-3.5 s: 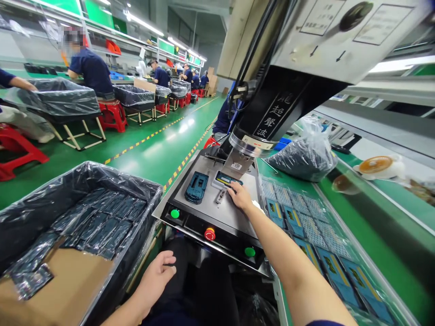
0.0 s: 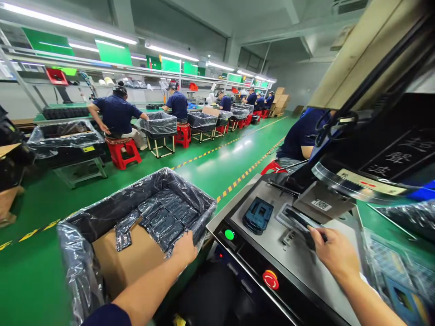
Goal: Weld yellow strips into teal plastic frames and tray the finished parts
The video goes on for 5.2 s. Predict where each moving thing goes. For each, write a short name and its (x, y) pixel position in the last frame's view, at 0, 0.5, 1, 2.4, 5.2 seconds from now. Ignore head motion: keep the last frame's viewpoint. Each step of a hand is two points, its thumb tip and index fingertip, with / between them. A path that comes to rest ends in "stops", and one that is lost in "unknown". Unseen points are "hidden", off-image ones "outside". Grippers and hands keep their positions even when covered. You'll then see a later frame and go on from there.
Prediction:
teal plastic frame with yellow strip: (303, 223) (284, 307) outside (276, 324) hidden
left hand: (194, 248)/(192, 236) (220, 256)/(216, 244) (254, 302)/(249, 289) (251, 277)/(243, 272) (180, 234)/(179, 233)
right hand: (310, 225)/(312, 236) (298, 299)/(298, 322) (267, 321)/(268, 319) (271, 323)/(267, 306) unknown

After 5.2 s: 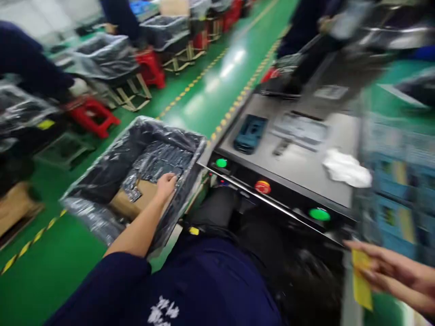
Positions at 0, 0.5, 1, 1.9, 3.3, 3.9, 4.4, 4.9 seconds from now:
teal plastic frame: (250, 132) (250, 132) (250, 132) (246, 133) (263, 214) (313, 152) (311, 131) (306, 130)
yellow strip: hidden hidden (258, 228) (295, 259) (268, 213) (309, 155) (307, 132) (305, 130)

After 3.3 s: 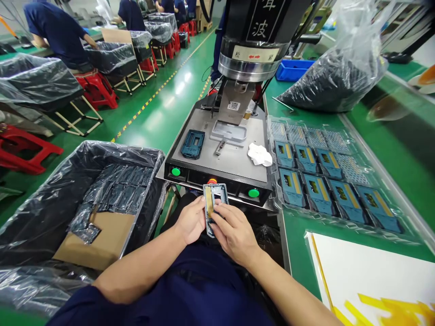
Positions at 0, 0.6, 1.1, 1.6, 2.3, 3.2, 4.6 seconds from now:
teal plastic frame: (216, 206) (243, 148) (241, 133) (238, 133) (235, 133) stops
yellow strip: (209, 203) (236, 151) (235, 135) (232, 134) (227, 132) hidden hidden
left hand: (208, 197)/(214, 196) (194, 194)/(193, 188) (164, 197)/(166, 197) (168, 195)/(171, 196) (175, 194)/(172, 186) (165, 185)/(157, 178) (158, 194)/(154, 190)
right hand: (215, 224)/(207, 214) (247, 162)/(249, 144) (248, 139)/(243, 128) unknown

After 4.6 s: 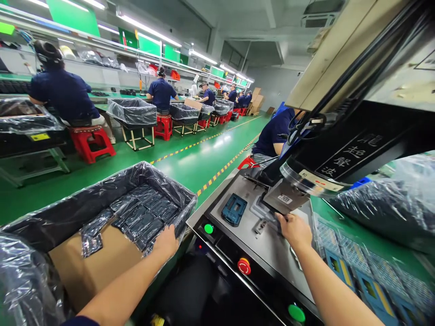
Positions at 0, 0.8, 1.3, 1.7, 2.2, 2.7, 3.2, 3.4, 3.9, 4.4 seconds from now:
teal plastic frame: (273, 211) (227, 273) (226, 301) (227, 300) (227, 299) (227, 300) (228, 295) (223, 289) (361, 285) outside
yellow strip: hidden (229, 282) hidden hidden hidden (230, 288) (231, 284) (226, 278) (367, 278) outside
left hand: (176, 239)/(173, 232) (204, 259)/(203, 240) (226, 298)/(224, 284) (230, 293)/(227, 283) (240, 304)/(229, 268) (231, 271)/(226, 268) (232, 272)/(225, 266) (229, 267)/(221, 260) (225, 268)/(220, 257) (213, 264)/(208, 255)
right hand: (276, 213)/(282, 222) (254, 288)/(259, 307) (236, 304)/(234, 304) (240, 299)/(236, 300) (245, 297)/(234, 291) (257, 293)/(245, 291) (251, 303)/(245, 288) outside/(250, 290) outside/(405, 317) outside

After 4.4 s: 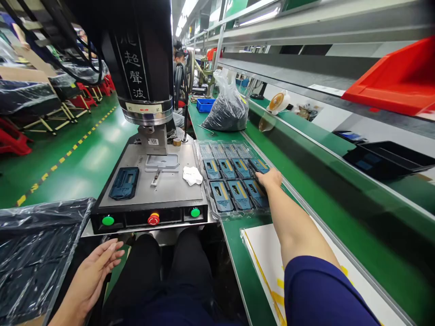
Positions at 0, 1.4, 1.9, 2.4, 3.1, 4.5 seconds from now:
teal plastic frame: (124, 182) (126, 179) (125, 201) (123, 238) (142, 253) (137, 255)
yellow strip: hidden hidden hidden (294, 232) (148, 242) (137, 246)
left hand: (119, 245)/(118, 239) (137, 194)/(115, 181) unknown
right hand: (256, 173)/(268, 171) (315, 252)/(316, 245) (318, 260)/(320, 257) (290, 223)/(292, 218) (162, 226)/(166, 224) (150, 260)/(140, 255)

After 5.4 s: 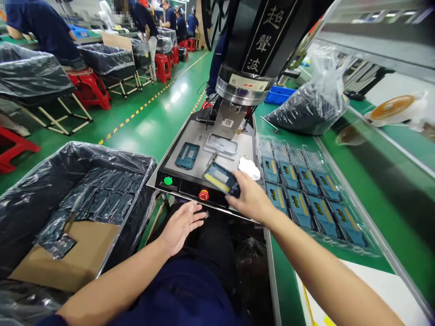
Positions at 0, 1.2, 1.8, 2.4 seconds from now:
teal plastic frame: (222, 178) (219, 141) (230, 142) (230, 142)
yellow strip: (217, 184) (217, 146) (220, 145) hidden
left hand: (193, 206)/(197, 203) (168, 202)/(172, 202) (182, 202)/(177, 186) (156, 195)/(146, 186)
right hand: (227, 196)/(229, 172) (225, 144)/(224, 143) (234, 195)/(237, 206) (244, 198)/(243, 204)

